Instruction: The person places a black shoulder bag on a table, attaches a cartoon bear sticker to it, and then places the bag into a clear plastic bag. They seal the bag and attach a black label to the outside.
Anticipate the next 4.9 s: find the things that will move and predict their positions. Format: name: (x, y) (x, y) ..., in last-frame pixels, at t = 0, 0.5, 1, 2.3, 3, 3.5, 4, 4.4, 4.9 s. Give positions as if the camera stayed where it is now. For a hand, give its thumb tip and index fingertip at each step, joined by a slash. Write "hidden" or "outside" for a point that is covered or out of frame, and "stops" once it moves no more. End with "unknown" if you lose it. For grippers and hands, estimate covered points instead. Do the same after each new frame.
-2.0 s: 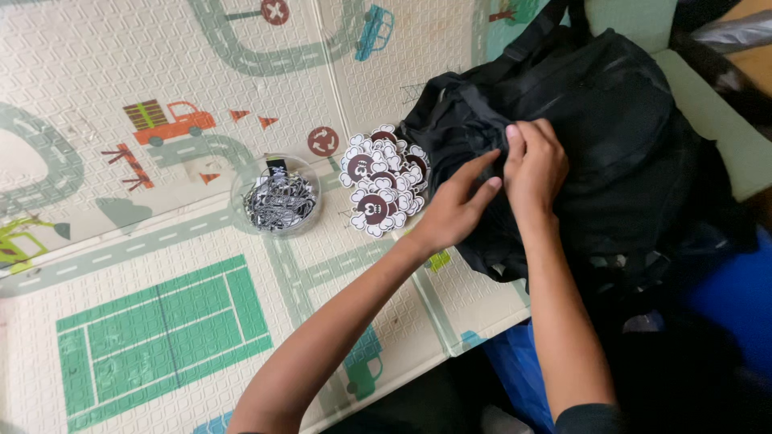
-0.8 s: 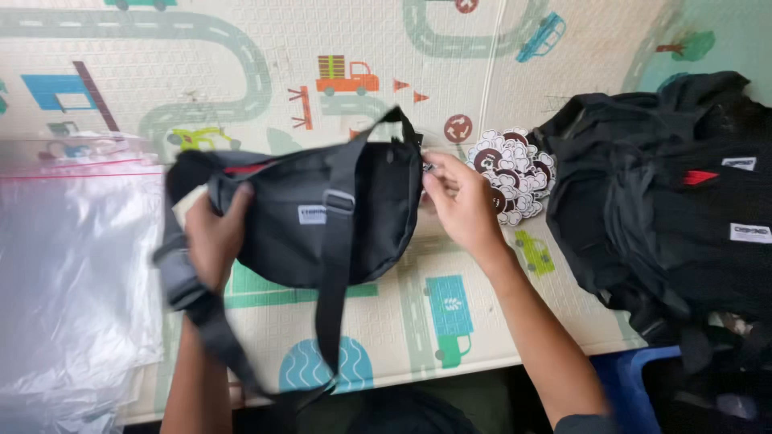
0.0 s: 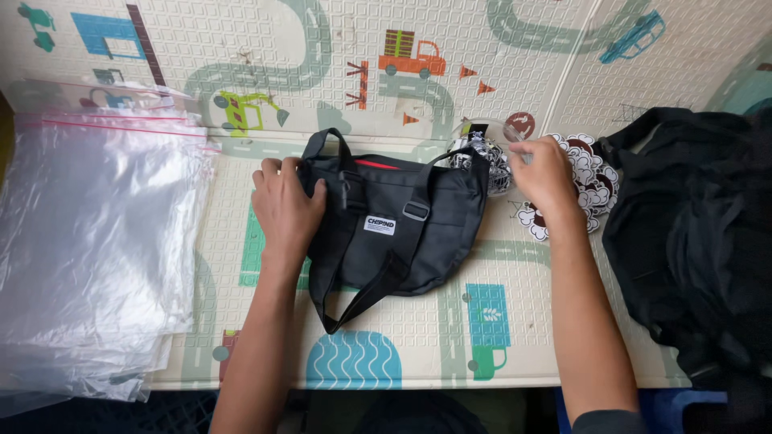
black shoulder bag: (392, 223) (386, 222) (379, 228) (371, 233) (366, 237) (367, 224) (378, 227) stops
left hand: (321, 187)/(297, 165) (327, 189)/(323, 169) (308, 189)/(313, 171) (335, 196)/(345, 186) (314, 181)/(295, 186) (313, 163)/(314, 172) (301, 158)/(323, 139) (291, 170)/(294, 118) (291, 171)/(298, 123)
right hand: (515, 159)/(509, 152) (406, 252)/(379, 237) (436, 138)/(427, 96) (459, 191)/(437, 207) (390, 207)/(375, 174) (361, 221)/(363, 149) (339, 218)/(340, 159) (324, 227)/(330, 163) (352, 213)/(353, 158)

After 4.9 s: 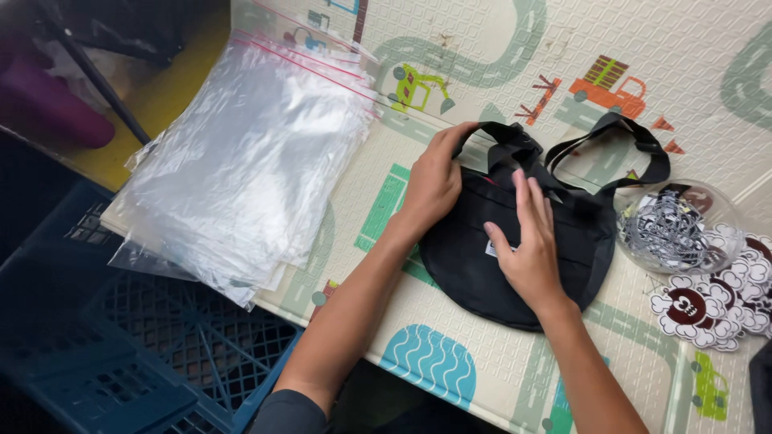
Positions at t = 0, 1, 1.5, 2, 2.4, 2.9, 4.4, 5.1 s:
black shoulder bag: (513, 250) (502, 237) (508, 240) (508, 240) (503, 239) (509, 240) (505, 266) (501, 265)
clear plastic tub of tag strings: (677, 228) (677, 228) (677, 228) (716, 219) (676, 226) (686, 232) stops
left hand: (446, 162)/(477, 120) (492, 204)/(496, 186) (500, 209)/(506, 185) (500, 207)/(505, 182) (497, 192)/(490, 181) (508, 206)/(493, 207) (504, 219)/(502, 214) (513, 211)/(511, 206)
right hand: (487, 223)/(519, 172) (556, 242)/(559, 238) (759, 291)/(767, 275) (729, 259)/(735, 269) (671, 285)/(694, 248) (576, 253)/(599, 218) (564, 260)/(570, 249) (564, 255)/(584, 224)

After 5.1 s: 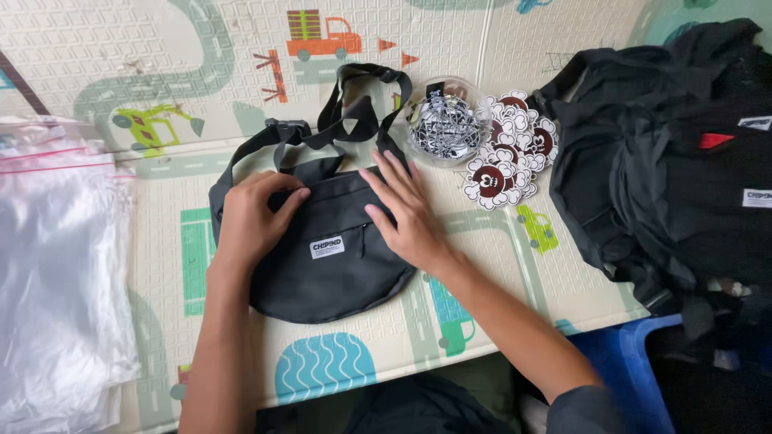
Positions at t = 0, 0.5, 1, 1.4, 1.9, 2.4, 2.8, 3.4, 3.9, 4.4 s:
black shoulder bag: (323, 245) (325, 246) (336, 243) (338, 244) (334, 245) (335, 249) (343, 246) (342, 240) (351, 253) (329, 249)
left hand: (305, 192)/(302, 188) (312, 197)/(316, 190) (328, 197)/(337, 189) (342, 202)/(348, 191) (342, 209)/(341, 194) (343, 213)/(344, 195) (352, 213)/(352, 195) (352, 212)/(353, 192) (303, 210)/(296, 189) (263, 194)/(269, 190)
right hand: (367, 203)/(360, 168) (364, 210)/(367, 165) (378, 199)/(373, 174) (380, 200)/(377, 171) (378, 213)/(377, 165) (374, 213)/(374, 167) (383, 203)/(375, 182) (375, 206)/(369, 189) (399, 214)/(392, 200) (351, 202)/(376, 161)

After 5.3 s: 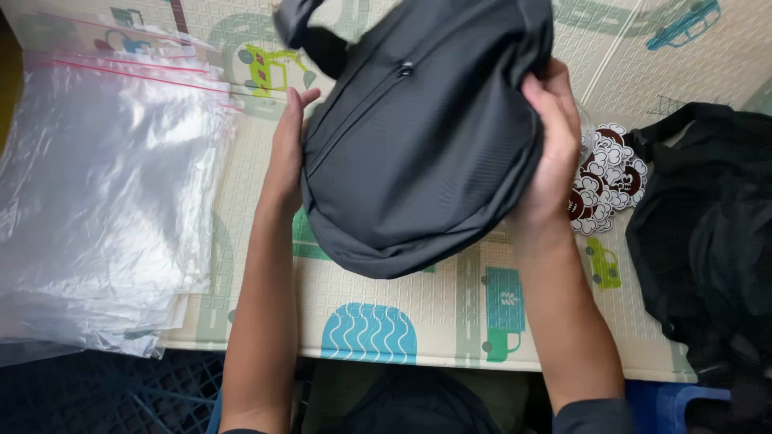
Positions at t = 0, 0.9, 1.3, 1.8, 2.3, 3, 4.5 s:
black shoulder bag: (422, 139) (386, 217) (402, 213) (395, 204) (396, 204) (391, 210) (387, 207)
thin tag string: hidden hidden hidden hidden hidden (480, 149) (461, 159)
left hand: (289, 92)/(324, 91) (248, 113)/(387, 104) (346, 138)/(332, 98) (414, 188)/(425, 157) (450, 180)/(451, 153) (449, 188)/(447, 174) (458, 168)/(455, 165)
right hand: (529, 85)/(521, 63) (397, 186)/(379, 146) (425, 180)/(418, 149) (531, 146)/(539, 140) (528, 139)/(531, 135) (487, 154)/(488, 151) (467, 160)/(462, 154)

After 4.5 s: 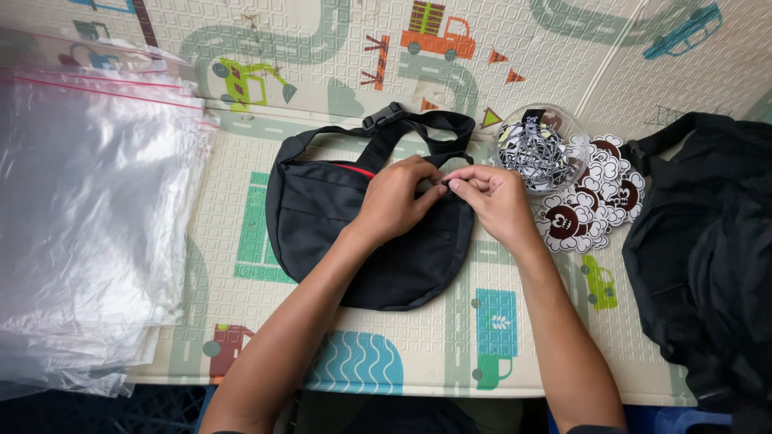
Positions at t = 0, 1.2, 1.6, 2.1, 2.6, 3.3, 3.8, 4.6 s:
thin tag string: (444, 181) (451, 169) (450, 169) (451, 171) (449, 175) (450, 174) (447, 172) (462, 182)
left hand: (441, 190)/(438, 187) (441, 172)/(445, 166) (441, 173)/(446, 167) (442, 173)/(447, 168) (439, 171)/(443, 166) (426, 167)/(422, 146) (425, 161)/(423, 146) (469, 194)/(476, 167)
right hand: (450, 181)/(445, 175) (459, 167)/(457, 167) (460, 171)/(452, 157) (458, 172)/(449, 138) (453, 178)/(451, 143) (476, 164)/(465, 145) (531, 153)/(520, 141) (466, 169)/(458, 171)

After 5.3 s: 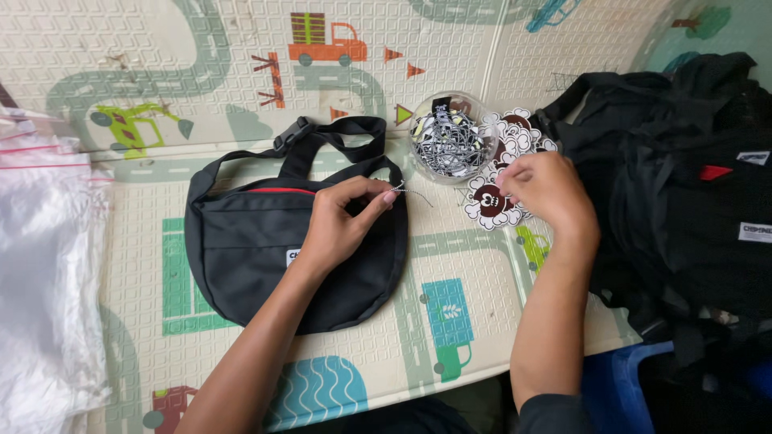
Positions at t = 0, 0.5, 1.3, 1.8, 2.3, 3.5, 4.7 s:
cartoon bear sticker tag: (489, 200) (486, 203) (432, 198) (429, 195) (416, 200) (390, 199) (382, 206)
thin tag string: (408, 190) (406, 192) (384, 175) (387, 177) (383, 186) (384, 185) (378, 183)
left hand: (395, 196)/(398, 191) (392, 192)/(396, 188) (373, 179)/(378, 176) (372, 180)/(377, 176) (376, 182)/(377, 171) (379, 187)/(381, 179) (375, 194)/(381, 189)
right hand: (502, 185)/(499, 183) (481, 205)/(482, 181) (426, 181)/(420, 163) (428, 178)/(424, 159) (416, 181)/(412, 163) (393, 189)/(393, 180) (377, 185)/(369, 172)

